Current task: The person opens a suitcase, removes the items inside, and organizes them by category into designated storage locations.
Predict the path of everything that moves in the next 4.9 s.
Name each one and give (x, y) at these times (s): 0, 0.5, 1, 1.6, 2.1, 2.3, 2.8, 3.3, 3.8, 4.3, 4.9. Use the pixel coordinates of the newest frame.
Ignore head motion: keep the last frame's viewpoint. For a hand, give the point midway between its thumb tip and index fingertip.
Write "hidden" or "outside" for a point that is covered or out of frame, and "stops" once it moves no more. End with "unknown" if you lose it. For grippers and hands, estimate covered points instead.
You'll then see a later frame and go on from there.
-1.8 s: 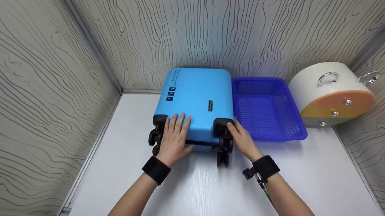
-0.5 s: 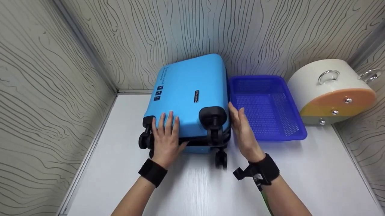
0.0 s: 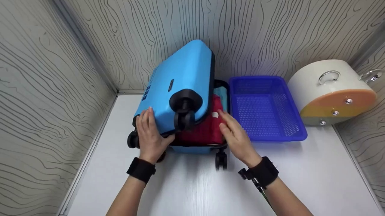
blue hard-shell suitcase: (180, 103) (174, 108) (160, 105) (159, 112) (157, 116) (155, 116) stops
blue plastic basket: (265, 109) (265, 109) (265, 109) (265, 109) (265, 109) (265, 109) (265, 109) (265, 109) (265, 109) (263, 110) (256, 112)
left hand: (169, 126) (147, 121) (116, 123) (113, 136) (115, 139) (115, 141) (107, 143) (145, 114) (181, 126) stops
right hand: (223, 124) (221, 150) (222, 149) (221, 149) (220, 148) (217, 147) (212, 145) (212, 144) (226, 131) (240, 133) (231, 130)

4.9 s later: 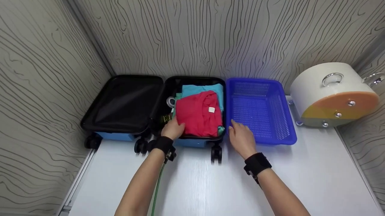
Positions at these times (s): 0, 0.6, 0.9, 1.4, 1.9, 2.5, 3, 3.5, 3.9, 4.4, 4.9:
folded red shirt: (199, 114) (198, 115) (198, 114) (203, 113) (216, 103) (254, 100) (259, 107) (261, 114) (260, 116) (263, 117) (263, 117)
left hand: (187, 124) (185, 122) (189, 117) (193, 112) (211, 106) (247, 108) (252, 116) (248, 120) (246, 114) (218, 108) (188, 117)
right hand: (234, 128) (220, 122) (217, 120) (217, 116) (220, 110) (258, 110) (266, 117) (278, 124) (279, 117) (255, 112) (226, 118)

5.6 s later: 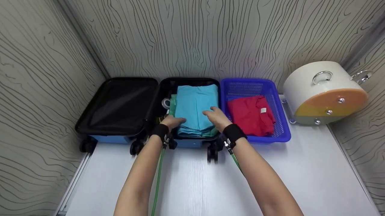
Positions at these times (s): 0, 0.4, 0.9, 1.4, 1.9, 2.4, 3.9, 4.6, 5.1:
folded light blue garment: (197, 109) (197, 107) (197, 103) (199, 106) (202, 110) (221, 101) (249, 110) stops
left hand: (184, 123) (188, 118) (188, 113) (190, 114) (188, 113) (206, 105) (242, 111) (228, 110) (184, 113)
right hand: (212, 115) (217, 114) (211, 114) (219, 113) (224, 115) (245, 111) (270, 123) (262, 127) (235, 115)

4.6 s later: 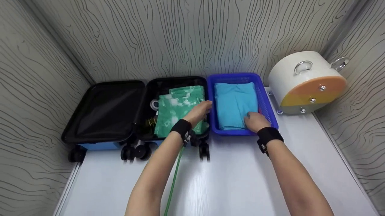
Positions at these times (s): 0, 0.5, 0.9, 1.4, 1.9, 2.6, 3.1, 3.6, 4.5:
green tie-dye garment: (180, 111) (180, 111) (180, 111) (181, 112) (181, 111) (182, 112) (180, 109) (188, 93) (227, 91)
left hand: (216, 106) (173, 113) (167, 127) (167, 134) (169, 123) (168, 118) (168, 111) (178, 99) (218, 98)
right hand: (251, 120) (223, 111) (209, 131) (208, 132) (203, 121) (205, 120) (203, 115) (210, 103) (248, 102)

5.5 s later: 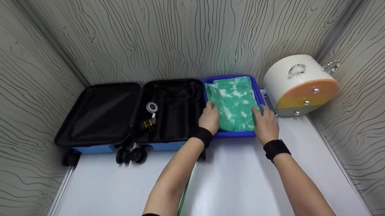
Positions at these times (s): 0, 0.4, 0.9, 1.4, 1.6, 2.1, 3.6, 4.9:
left hand: (220, 113) (222, 119) (224, 124) (225, 124) (230, 127) (230, 127) (162, 123) (163, 145)
right hand: (260, 119) (257, 125) (259, 129) (257, 131) (257, 130) (256, 125) (284, 88) (298, 70)

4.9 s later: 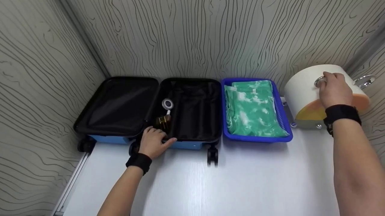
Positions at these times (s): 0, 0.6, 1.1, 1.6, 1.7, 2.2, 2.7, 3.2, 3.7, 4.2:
white organizer with colorful drawers: (326, 97) (318, 98) (319, 100) (322, 105) (322, 107) (327, 115) (333, 128) (338, 149) (337, 167) (326, 174)
right hand: (328, 81) (318, 81) (318, 85) (319, 93) (320, 96) (324, 107) (332, 118) (338, 121) (341, 127) (322, 134)

